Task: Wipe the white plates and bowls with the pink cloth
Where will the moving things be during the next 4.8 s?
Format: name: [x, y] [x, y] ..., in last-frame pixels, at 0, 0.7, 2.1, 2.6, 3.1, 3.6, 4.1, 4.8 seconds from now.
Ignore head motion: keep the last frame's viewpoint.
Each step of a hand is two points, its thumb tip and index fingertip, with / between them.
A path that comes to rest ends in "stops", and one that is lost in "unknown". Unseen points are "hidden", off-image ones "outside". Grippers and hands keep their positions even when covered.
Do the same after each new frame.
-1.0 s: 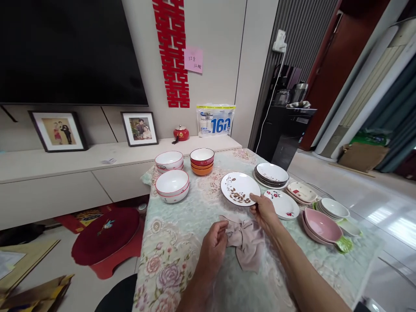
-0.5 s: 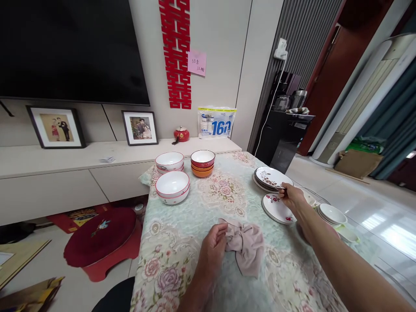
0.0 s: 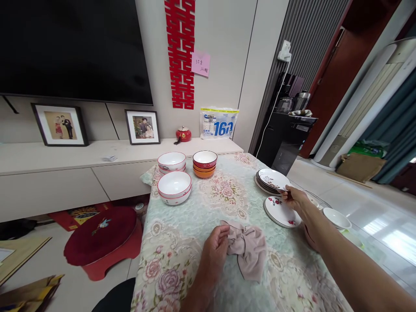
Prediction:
white bowl with red rim and foot: [174, 185] [174, 185] [174, 185] [174, 186] [188, 176] [213, 215] [210, 216] [216, 220]
pink cloth: [248, 248] [248, 248] [248, 248] [248, 248] [248, 248] [248, 248] [249, 256] [223, 251]
right hand: [284, 182]/[281, 184] [286, 183]/[285, 186] [189, 178]/[191, 186] [190, 188]/[187, 188] [202, 182]/[198, 182] [226, 213]/[220, 207] [238, 245]/[235, 245] [217, 233]/[210, 234]

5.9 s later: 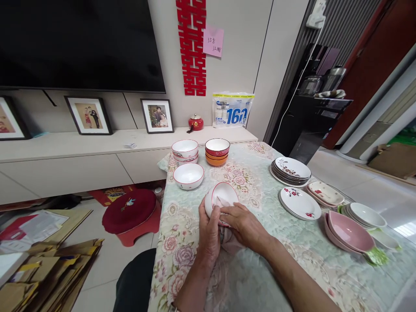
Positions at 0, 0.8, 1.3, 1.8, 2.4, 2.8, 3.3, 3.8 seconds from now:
pink cloth: [225, 221] [227, 228] [231, 237] [233, 239] [234, 241] [229, 246] [231, 245] [232, 235]

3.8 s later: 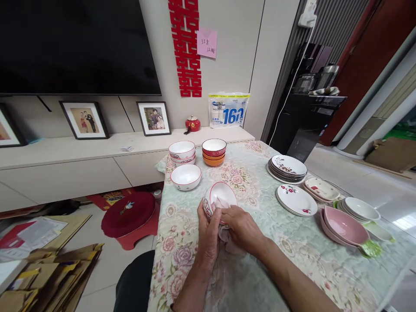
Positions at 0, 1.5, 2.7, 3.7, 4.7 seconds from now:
white bowl with red rim and foot: [220, 202] [224, 209] [248, 220] hidden [244, 212]
pink cloth: [228, 234] [234, 204] [240, 195] [220, 216] [250, 188]
left hand: [216, 207]/[206, 197] [218, 208]/[210, 198] [252, 249]/[242, 246] unknown
right hand: [226, 224]/[217, 224] [248, 203]/[237, 197] [248, 201]/[242, 196] [226, 225]/[215, 216] [249, 187]/[238, 196]

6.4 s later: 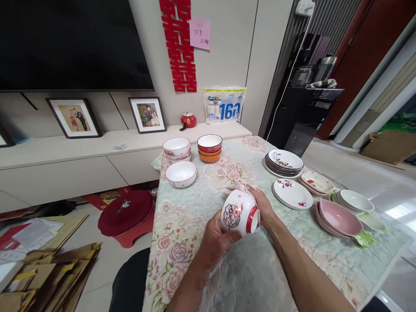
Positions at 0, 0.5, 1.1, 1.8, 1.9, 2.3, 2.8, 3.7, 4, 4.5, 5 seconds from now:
white bowl with red rim and foot: [240, 213] [235, 213] [239, 210] [235, 212] [236, 213] [245, 217] [245, 210] [242, 212] [235, 214] [214, 220] [214, 217]
pink cloth: [238, 188] [217, 209] [245, 186] [220, 204] [215, 206] [242, 190] [250, 185] [243, 185] [244, 191] [200, 200] [207, 196]
left hand: [245, 232]/[238, 215] [244, 228]/[238, 220] [239, 223]/[235, 206] [243, 230]/[239, 215] [245, 231]/[240, 218] [247, 234]/[240, 222] [243, 230]/[236, 215] [241, 233]/[238, 217] [234, 226]/[231, 209] [217, 214]/[215, 203] [207, 208]/[210, 198]
right hand: [245, 185]/[240, 186] [226, 220]/[213, 213] [244, 184]/[241, 189] [233, 215]/[218, 209] [229, 220]/[212, 214] [244, 187]/[241, 193] [251, 184]/[249, 189] [247, 184]/[243, 188] [244, 187]/[239, 187] [211, 203]/[202, 202] [222, 206]/[208, 193]

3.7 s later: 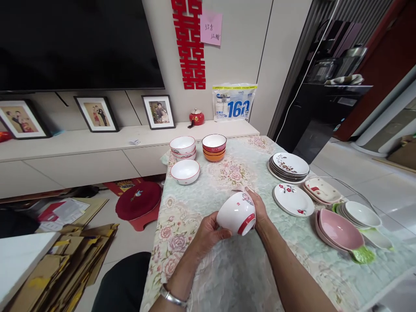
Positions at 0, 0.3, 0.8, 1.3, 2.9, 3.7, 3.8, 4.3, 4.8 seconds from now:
white bowl with red rim and foot: [237, 214] [229, 215] [208, 219] [209, 216] [228, 215] [227, 218] [228, 217] [227, 213] [221, 212]
pink cloth: [241, 188] [240, 194] [197, 200] [205, 196] [233, 190] [220, 203] [229, 196] [231, 189] [230, 196]
left hand: [233, 234]/[233, 218] [226, 227]/[226, 210] [211, 215]/[211, 203] [202, 208]/[208, 198] [224, 229]/[224, 219] [230, 231]/[227, 222] [229, 231]/[223, 225] [227, 230]/[225, 217] [227, 224]/[222, 220]
right hand: [244, 187]/[241, 191] [241, 191]/[237, 190] [207, 204]/[199, 202] [218, 207]/[205, 194] [233, 185]/[234, 196] [225, 194]/[223, 200] [230, 189]/[230, 197] [234, 185]/[229, 192] [206, 212]/[200, 206]

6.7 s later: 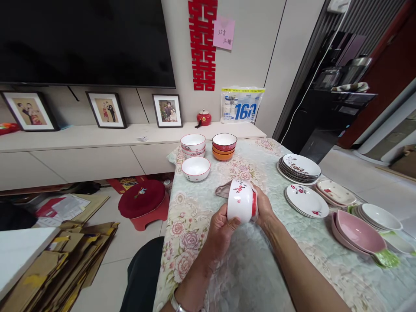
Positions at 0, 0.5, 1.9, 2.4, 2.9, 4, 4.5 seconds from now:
white bowl with red rim and foot: [241, 201] [241, 199] [238, 206] [233, 199] [225, 196] stops
pink cloth: [224, 190] [264, 208] [244, 199] [237, 212] [223, 208] hidden hidden
left hand: [242, 217]/[243, 204] [229, 205]/[229, 191] [228, 202]/[228, 193] [232, 205]/[221, 189] [218, 198]/[213, 189] [217, 200]/[212, 192] [217, 200]/[208, 190]
right hand: [249, 182]/[244, 192] [256, 178]/[242, 187] [261, 181]/[249, 176] [231, 209]/[222, 191] [233, 215]/[223, 215] [225, 221]/[214, 218] [221, 219]/[214, 216]

